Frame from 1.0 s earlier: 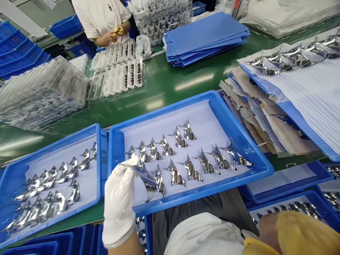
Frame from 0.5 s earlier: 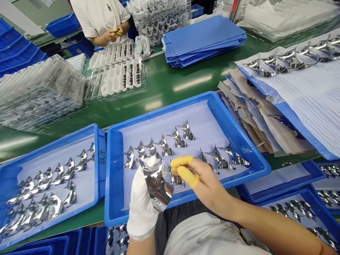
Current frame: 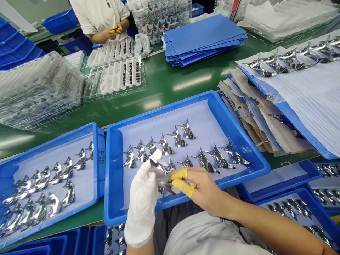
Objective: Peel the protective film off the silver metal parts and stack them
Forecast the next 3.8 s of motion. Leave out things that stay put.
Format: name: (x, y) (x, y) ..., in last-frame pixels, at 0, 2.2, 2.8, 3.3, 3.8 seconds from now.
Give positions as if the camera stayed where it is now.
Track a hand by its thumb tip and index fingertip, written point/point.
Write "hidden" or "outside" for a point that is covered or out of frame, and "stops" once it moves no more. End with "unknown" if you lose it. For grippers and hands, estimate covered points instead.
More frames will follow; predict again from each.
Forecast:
curved silver metal part: (164, 177) (166, 182) (168, 191) (168, 183) (168, 185)
right hand: (173, 183)/(169, 188) (172, 177)/(178, 186) (164, 193)/(172, 197) (171, 192)/(176, 192) (172, 186)/(175, 187)

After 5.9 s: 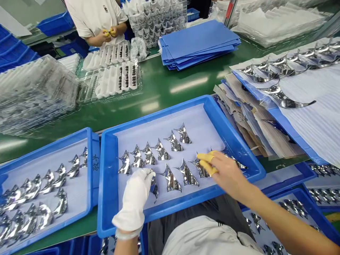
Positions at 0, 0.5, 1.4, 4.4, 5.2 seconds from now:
curved silver metal part: (153, 186) (169, 188) (175, 178) (168, 191) (173, 194)
left hand: (156, 171)/(153, 174) (154, 179)/(156, 165) (186, 197)/(166, 154) (157, 169)/(169, 163) (157, 177)/(164, 164)
right hand: (203, 161)/(196, 157) (175, 186)/(177, 187) (181, 179)/(183, 181) (172, 191)/(178, 195) (180, 204)/(181, 202)

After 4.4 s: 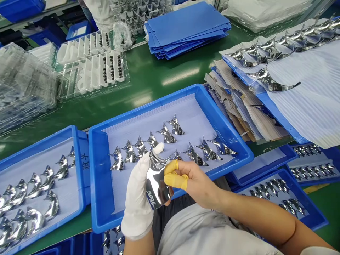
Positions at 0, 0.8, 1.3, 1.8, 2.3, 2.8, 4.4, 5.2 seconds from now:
curved silver metal part: (158, 181) (167, 182) (173, 180) (171, 188) (167, 182) (160, 175) (181, 118) (184, 120)
curved silver metal part: hidden hidden (164, 169) (164, 169) (164, 169) (164, 169) (164, 169) (157, 178)
left hand: (147, 161)/(160, 155) (147, 169)/(154, 155) (158, 184)/(152, 169) (155, 166)/(154, 153) (155, 171)/(153, 157) (148, 160)/(151, 155) (136, 165)/(137, 155) (143, 167)/(146, 157)
right hand: (161, 180)/(168, 184) (169, 192)/(173, 190) (172, 190)/(170, 189) (173, 186)/(177, 188) (169, 179)/(174, 182) (168, 181)/(169, 186) (181, 122)/(183, 122) (155, 171)/(149, 171)

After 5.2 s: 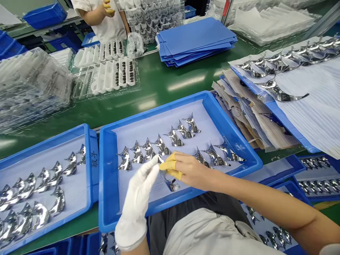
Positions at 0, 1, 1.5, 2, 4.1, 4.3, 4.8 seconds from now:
curved silver metal part: (169, 178) (177, 177) (179, 177) (178, 179) (186, 184) (183, 185) (188, 178)
left hand: (155, 167)/(157, 158) (152, 167)/(155, 162) (166, 163)/(160, 150) (156, 164)/(156, 153) unknown
right hand: (167, 172)/(160, 172) (181, 176)/(181, 182) (180, 175)/(183, 180) (179, 180)/(183, 186) (173, 191)/(178, 190) (174, 193)/(180, 194) (177, 183)/(179, 187)

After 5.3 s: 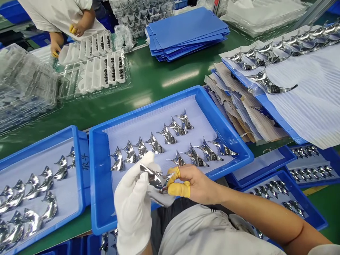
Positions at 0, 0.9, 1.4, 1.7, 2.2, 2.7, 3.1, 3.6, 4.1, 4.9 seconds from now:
curved silver metal part: (159, 184) (197, 110) (198, 117) stops
curved silver metal part: (179, 160) (179, 160) (179, 160) (176, 169) (145, 175) (146, 184) (155, 179) (154, 184) (156, 181) (336, 51)
left hand: (142, 171)/(143, 157) (139, 160)/(141, 156) (147, 168)/(149, 161) (154, 168)/(155, 162) (156, 170)/(154, 153) (144, 166)/(152, 166) (160, 173)/(154, 151) (153, 165)/(149, 150) (154, 165)/(150, 147) unknown
right hand: (167, 191)/(170, 194) (199, 117)/(197, 118) (182, 131)/(184, 131) (175, 159)/(175, 163) (168, 171)/(159, 165) (166, 187)/(164, 193) (164, 177)/(171, 180) (166, 171)/(169, 178) (166, 170)/(170, 176) (305, 68)/(290, 74)

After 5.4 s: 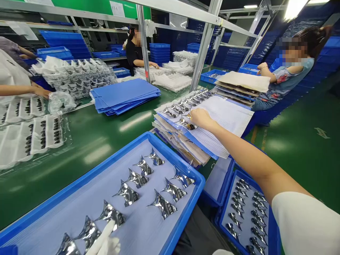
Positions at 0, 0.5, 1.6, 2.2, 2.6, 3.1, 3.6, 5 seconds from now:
curved silver metal part: (191, 118) (184, 127) stops
curved silver metal part: (164, 205) (164, 205) (127, 251) outside outside (127, 250) outside outside
right hand: (194, 118)/(193, 117) (180, 130)/(181, 130) outside (127, 253)/outside (124, 250)/(133, 253) (121, 251)/(132, 250) (119, 249)/outside outside

